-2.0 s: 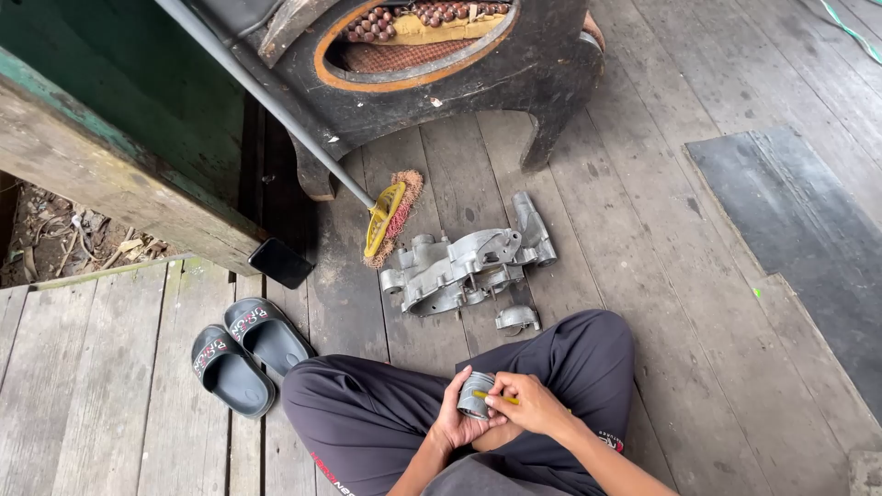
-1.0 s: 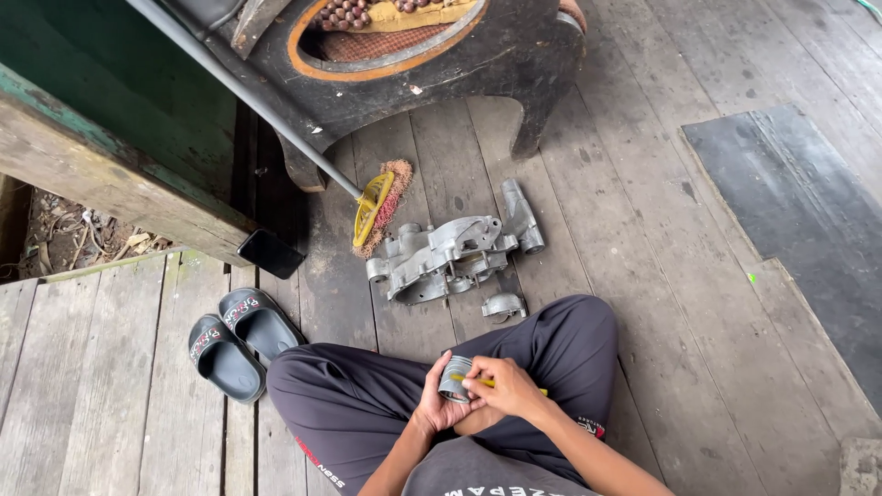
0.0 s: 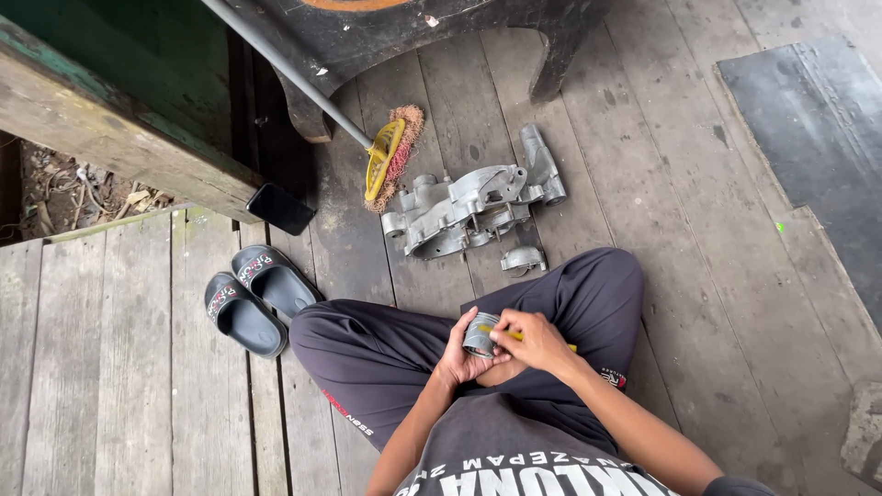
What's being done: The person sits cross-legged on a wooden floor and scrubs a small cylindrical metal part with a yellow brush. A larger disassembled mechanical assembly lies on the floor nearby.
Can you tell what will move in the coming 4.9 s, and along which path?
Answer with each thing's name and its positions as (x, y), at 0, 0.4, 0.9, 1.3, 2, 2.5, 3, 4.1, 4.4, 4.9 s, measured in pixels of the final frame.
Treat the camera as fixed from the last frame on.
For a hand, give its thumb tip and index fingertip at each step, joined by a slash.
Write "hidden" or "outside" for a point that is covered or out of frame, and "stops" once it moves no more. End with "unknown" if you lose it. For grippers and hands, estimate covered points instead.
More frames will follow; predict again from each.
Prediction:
small yellow brush: (518, 336) (526, 335) (528, 336) (523, 352) (529, 342) (526, 350) (525, 353) (528, 349) (532, 344) (530, 336)

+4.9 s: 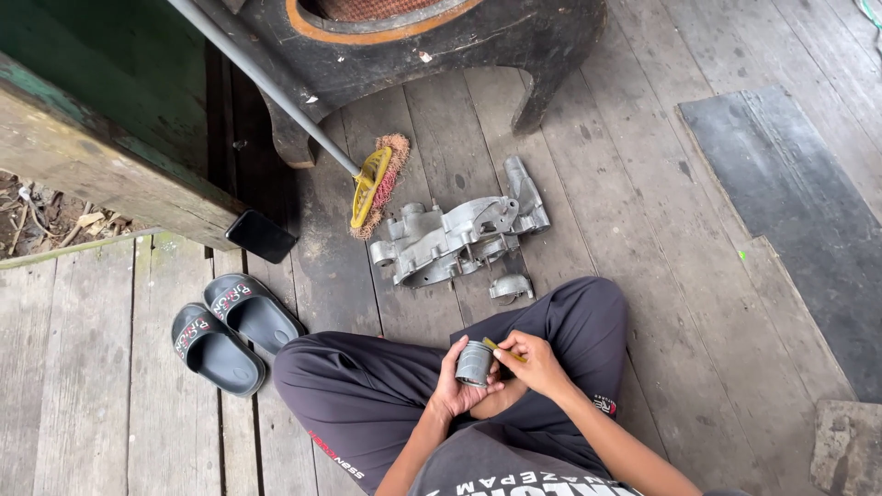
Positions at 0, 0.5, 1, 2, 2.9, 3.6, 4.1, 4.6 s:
small cylindrical metal piston: (474, 362) (471, 363) (469, 363) (468, 356) (462, 357) (455, 376) stops
small yellow brush: (520, 358) (515, 360) (511, 363) (510, 360) (509, 371) (514, 355) (508, 372) (511, 377)
left hand: (463, 337)/(492, 353) (460, 336)/(491, 354) (460, 337)/(488, 347) (457, 330)/(482, 337) (449, 329)/(476, 331) (443, 348)/(472, 353) (445, 346)/(474, 348) (449, 350)/(478, 354)
right hand: (500, 356)/(500, 355) (495, 358)/(496, 358) (489, 362)/(492, 362) (490, 357)/(490, 351) (478, 366)/(479, 366) (487, 350)/(495, 352) (479, 371)/(487, 374) (482, 373)/(490, 378)

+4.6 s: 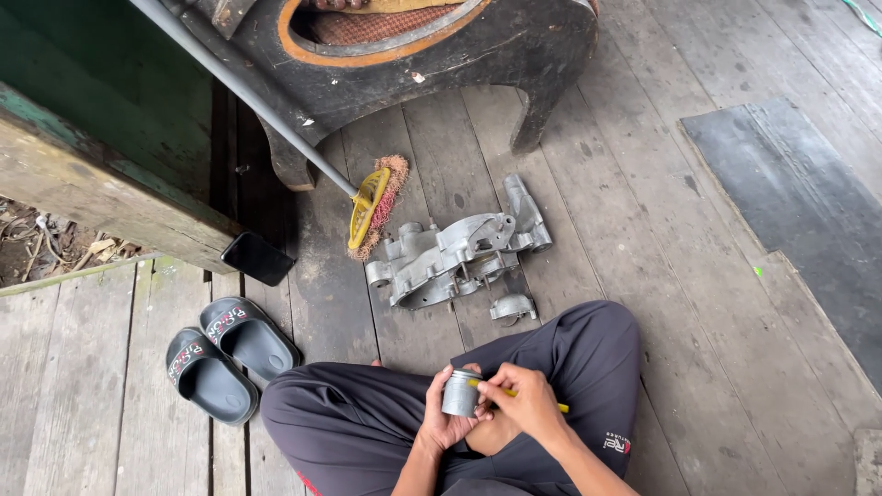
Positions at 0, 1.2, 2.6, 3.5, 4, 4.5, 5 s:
right hand: (482, 389)/(489, 394) (478, 403)/(487, 405) (485, 407)/(493, 408) (493, 391)/(504, 394) stops

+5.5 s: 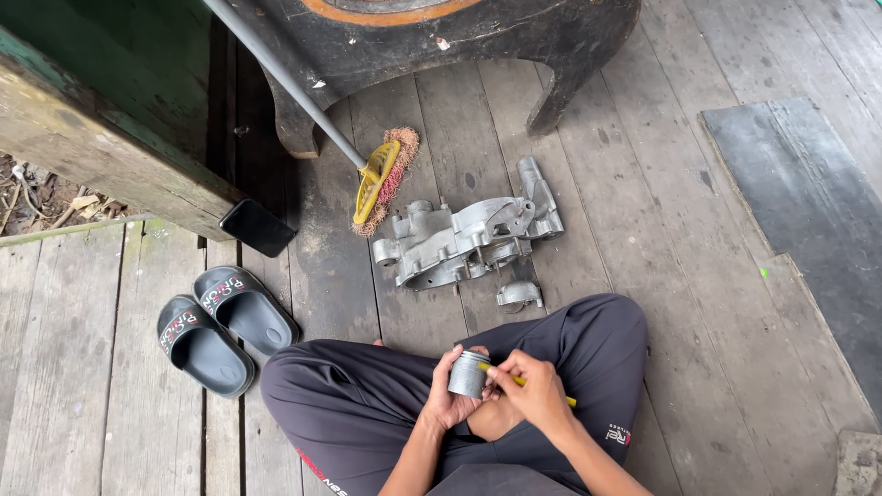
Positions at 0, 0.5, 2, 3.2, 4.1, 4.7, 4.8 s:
small yellow brush: (520, 382) (522, 381) (516, 391) (520, 384) (513, 398) (520, 382) (511, 399)
right hand: (492, 374)/(500, 378) (495, 373)/(504, 378) (485, 386)/(494, 388) (492, 377)/(500, 381) (485, 396)/(495, 395) (491, 376)/(501, 381) (482, 397)/(493, 397)

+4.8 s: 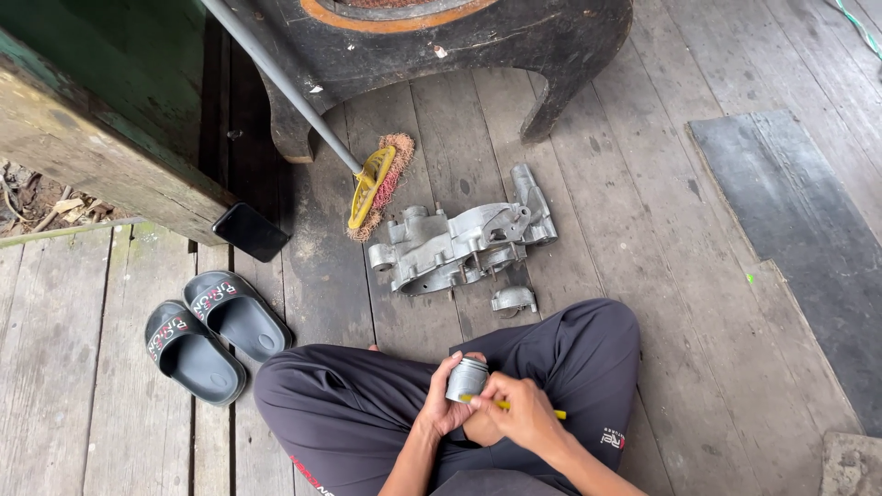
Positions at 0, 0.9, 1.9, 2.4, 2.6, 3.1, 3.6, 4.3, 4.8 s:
small yellow brush: (506, 405) (520, 392) (517, 388) (516, 388) (508, 400) (506, 401) (503, 405) (507, 401) (510, 397)
right hand: (476, 404)/(488, 404) (493, 385)/(500, 389) (488, 381)/(499, 386) (486, 384)/(497, 389) (480, 400)/(491, 398) (478, 400)/(489, 399) (474, 405)/(485, 405) (478, 398)/(490, 399) (479, 391)/(491, 396)

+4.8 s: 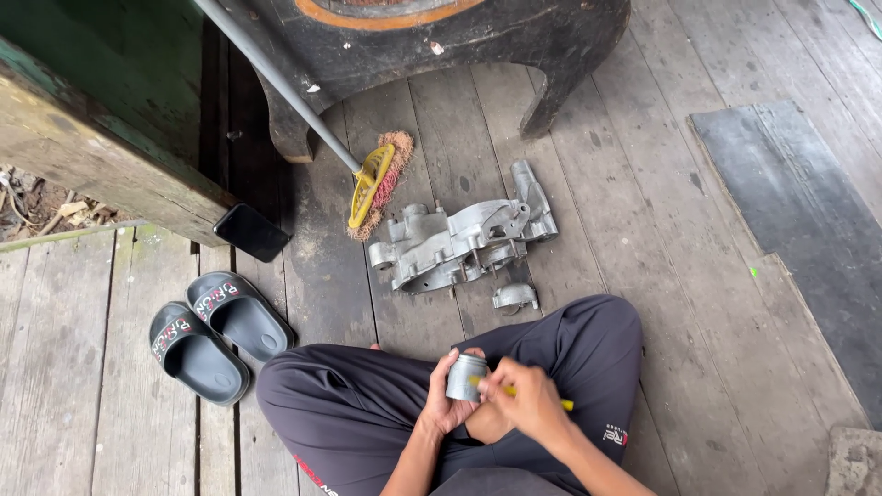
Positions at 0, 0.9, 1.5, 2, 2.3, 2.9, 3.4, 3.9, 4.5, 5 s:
small cylindrical metal piston: (466, 378) (468, 377) (466, 377) (464, 380) (465, 376) (455, 344) (452, 343) (463, 360) (458, 359) (451, 360)
small yellow brush: (513, 391) (512, 390) (517, 381) (515, 383) (510, 386) (490, 362) (487, 353) (515, 348) (507, 356) (500, 355)
left hand: (454, 351)/(480, 356) (457, 351)/(481, 354) (454, 351)/(481, 354) (453, 354)/(480, 357) (452, 347)/(477, 350) (444, 321)/(469, 320) (440, 319)/(465, 319) (451, 336)/(480, 335) (443, 335)/(475, 334) (436, 333)/(466, 334)
right hand: (482, 386)/(495, 391) (482, 389)/(494, 391) (488, 375)/(502, 381) (488, 377)/(498, 381) (482, 385)/(489, 380) (466, 365)/(469, 358) (460, 354)/(467, 349) (489, 339)/(495, 339) (482, 348)/(490, 349) (474, 348)/(481, 348)

